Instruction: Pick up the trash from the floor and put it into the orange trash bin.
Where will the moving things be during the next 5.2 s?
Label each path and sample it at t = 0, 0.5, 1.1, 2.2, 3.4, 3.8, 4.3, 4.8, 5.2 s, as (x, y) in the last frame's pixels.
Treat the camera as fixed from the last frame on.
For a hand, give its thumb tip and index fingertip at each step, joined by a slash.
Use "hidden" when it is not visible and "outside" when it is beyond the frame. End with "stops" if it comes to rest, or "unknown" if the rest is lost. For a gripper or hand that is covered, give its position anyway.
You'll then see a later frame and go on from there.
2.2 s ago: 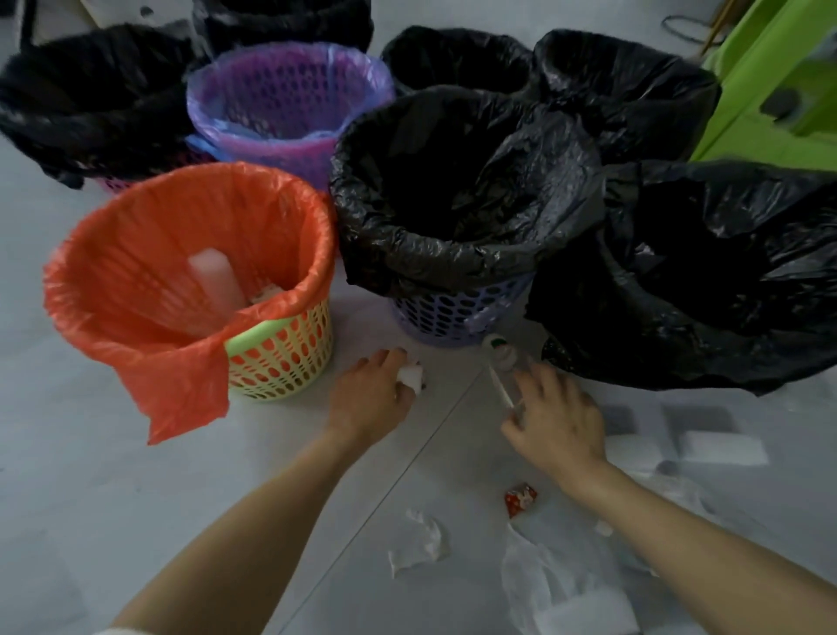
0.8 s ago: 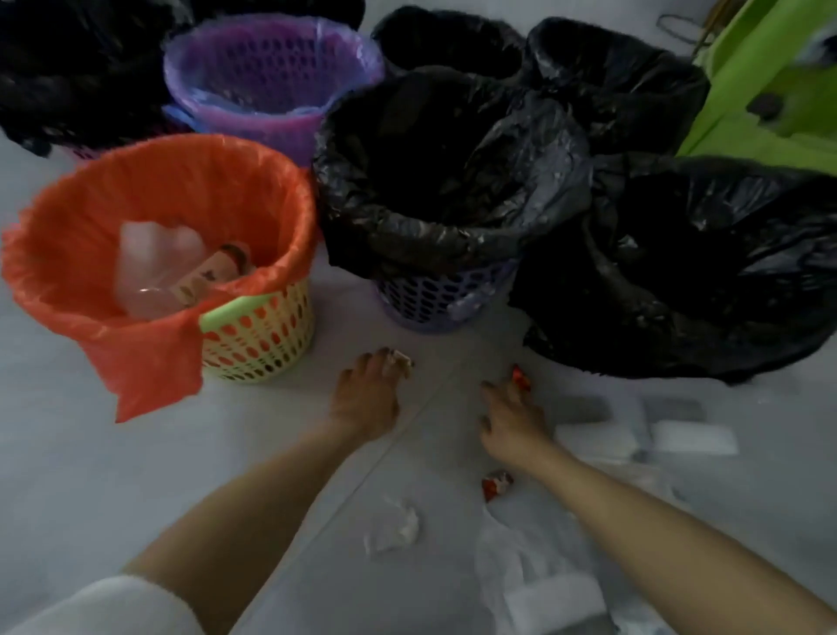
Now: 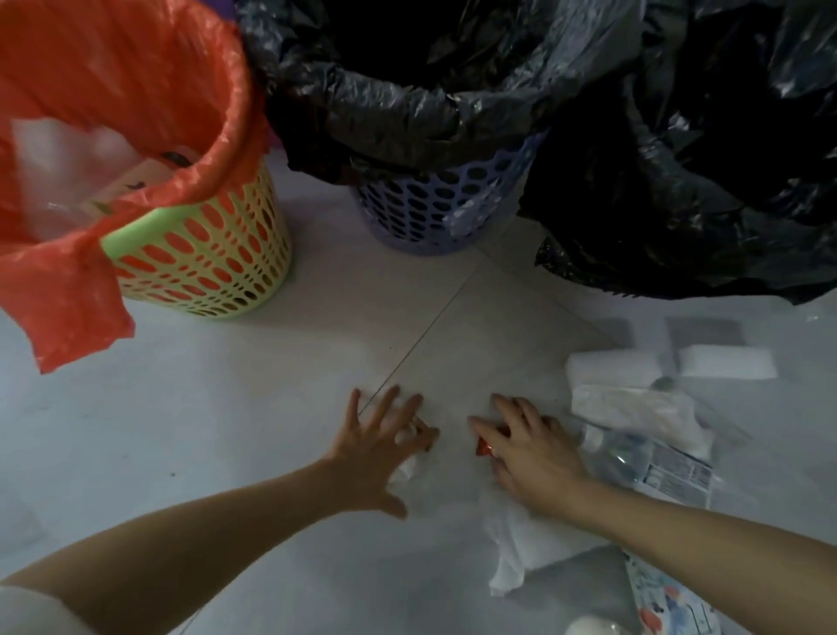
white foam block: (556, 537) (556, 537) (556, 537) (556, 537) (104, 79) outside hidden hidden hidden
small gold candy wrapper: (421, 429) (317, 332) (44, 76) hidden hidden hidden hidden hidden hidden
red candy wrapper: (487, 445) (462, 410) (146, 30) hidden hidden hidden hidden hidden hidden
small tissue scrap: (407, 467) (316, 356) (85, 71) hidden hidden hidden hidden hidden hidden
thin white plastic sheet: (505, 543) (505, 543) (505, 543) (505, 543) (76, 223) outside stops
water bottle with blue label: (650, 466) (650, 466) (650, 466) (650, 466) (268, 50) (48, 125) stops
bottle with colorful peach label: (671, 598) (671, 598) (671, 598) (671, 598) (671, 598) (671, 598) (671, 598) outside (686, 568)
left hand: (409, 498)/(436, 416) (368, 469)/(391, 464) (54, 81)/(75, 50) (563, 528)/(561, 446) (126, 139)/(43, 78) outside (496, 330)/(474, 270) (540, 436)/(559, 392) (543, 409)/(582, 377)
right hand: (506, 503)/(489, 442) (480, 409)/(465, 405) (252, 101)/(226, 72) (633, 452)/(622, 402) outside outside/(145, 19) (535, 366)/(535, 384) (626, 590)/(644, 512) (671, 491)/(700, 450)

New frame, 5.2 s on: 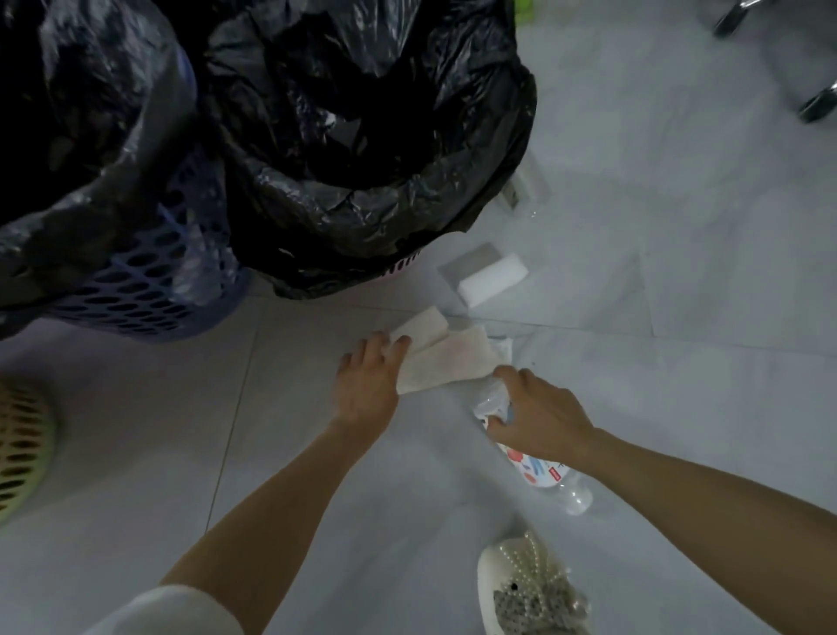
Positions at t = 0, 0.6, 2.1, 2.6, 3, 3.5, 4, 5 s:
white foam block: (418, 329) (392, 346) hidden hidden hidden hidden hidden hidden
white foam block: (492, 280) (492, 280) (492, 280) (492, 280) (492, 280) (492, 280) (517, 196) (561, 273)
bottle with colorful peach label: (534, 456) (498, 435) outside outside stops
large white tissue: (451, 359) (423, 366) outside outside outside stops
tea bottle with green leaf label: (523, 187) (523, 187) (523, 187) (523, 187) (523, 187) (523, 187) (523, 187) (478, 327)
left hand: (376, 403)/(393, 357) (383, 380)/(392, 337) outside outside (248, 420)/(254, 360) (394, 418)/(375, 350) (483, 357)/(466, 290) (466, 337)/(475, 277)
right hand: (483, 411)/(494, 363) (464, 391)/(469, 347) outside outside (342, 380)/(354, 387) (497, 303)/(473, 258) (511, 222)/(522, 193) (547, 286)/(553, 293)

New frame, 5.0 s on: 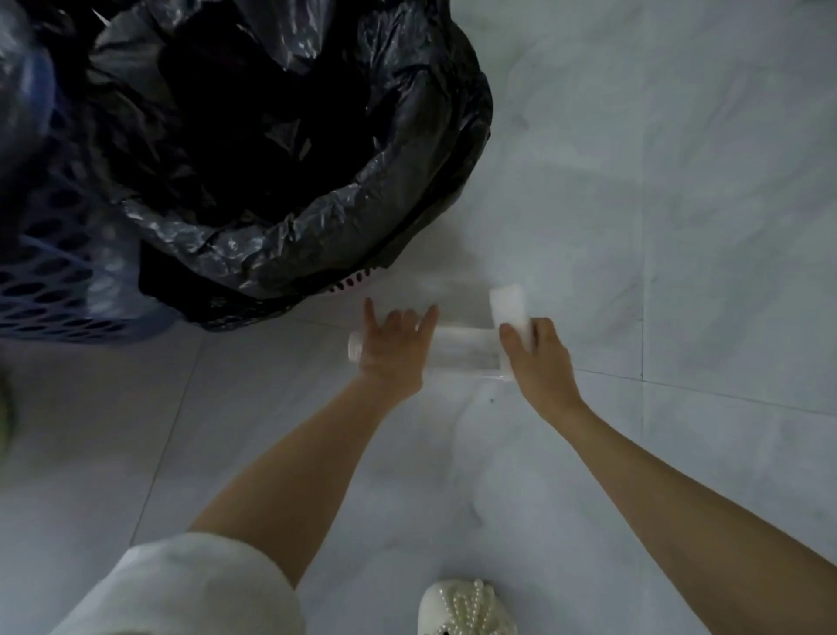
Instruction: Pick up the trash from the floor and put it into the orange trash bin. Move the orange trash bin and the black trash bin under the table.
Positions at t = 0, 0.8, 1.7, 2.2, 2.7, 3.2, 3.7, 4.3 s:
blue basket bin with black liner: (52, 209) (52, 209) (52, 209) (52, 209) (52, 209) (17, 147) outside hidden
white foam block: (511, 314) outside outside outside outside stops
tea bottle with green leaf label: (442, 350) outside outside outside stops
left hand: (416, 366)/(433, 300) outside outside outside outside outside outside unknown
right hand: (505, 321)/(519, 326) outside outside outside outside outside outside unknown

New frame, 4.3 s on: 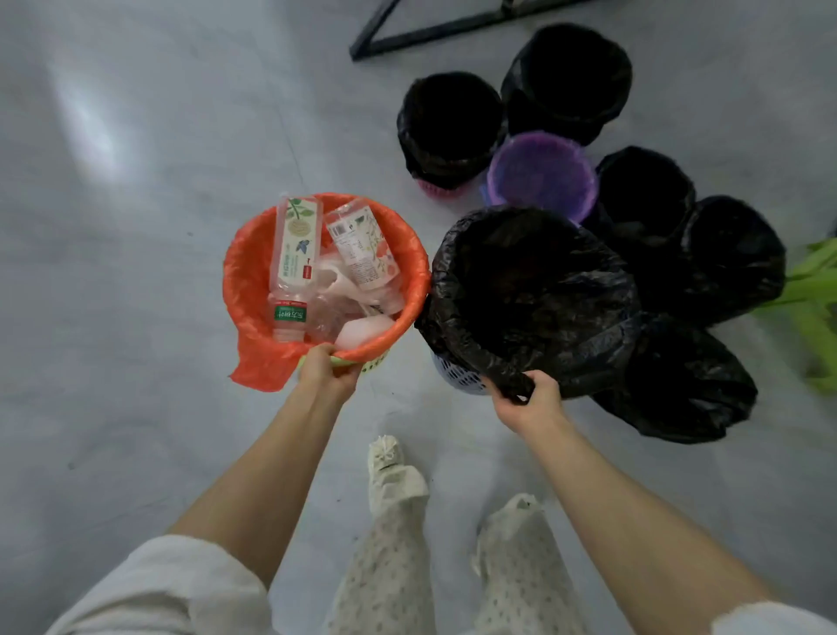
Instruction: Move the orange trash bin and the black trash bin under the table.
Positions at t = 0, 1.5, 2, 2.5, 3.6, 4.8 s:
orange-lined trash bin: (327, 281) outside outside outside outside outside
blue basket bin with black liner: (530, 301) outside outside outside hidden hidden
left hand: (342, 356)/(345, 341) outside outside outside outside outside
right hand: (510, 375)/(506, 366) outside outside outside/(283, 9) outside outside

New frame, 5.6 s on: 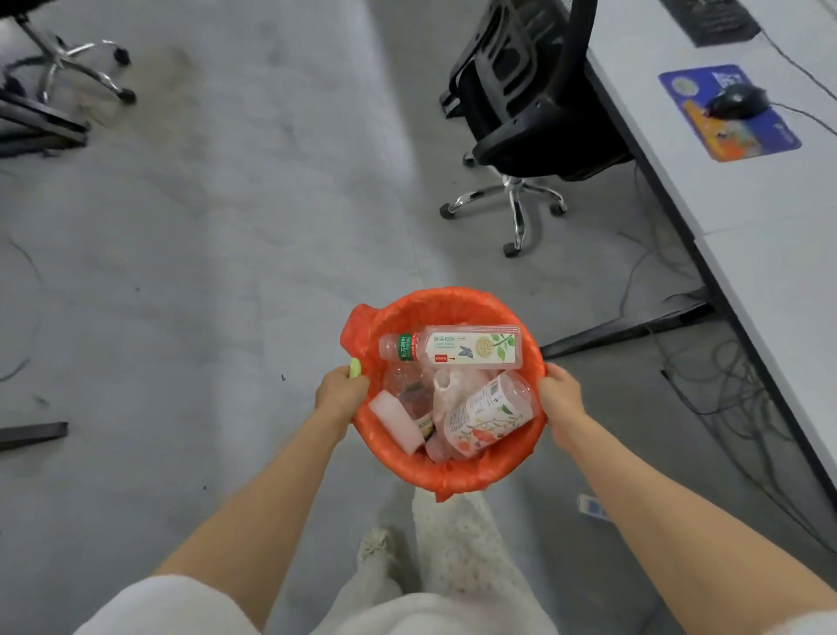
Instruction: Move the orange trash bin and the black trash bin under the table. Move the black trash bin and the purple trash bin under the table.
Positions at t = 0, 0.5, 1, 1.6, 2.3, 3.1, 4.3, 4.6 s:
orange-lined trash bin: (447, 390) (479, 344) (476, 343) (480, 340) (480, 340) hidden hidden hidden
left hand: (365, 383)/(374, 383) (433, 344)/(436, 339) (442, 341)/(438, 337) (493, 326)/(493, 327) outside outside unknown
right hand: (529, 379)/(519, 370) (530, 341)/(524, 335) (509, 345)/(514, 344) (543, 349)/(534, 348) outside outside unknown

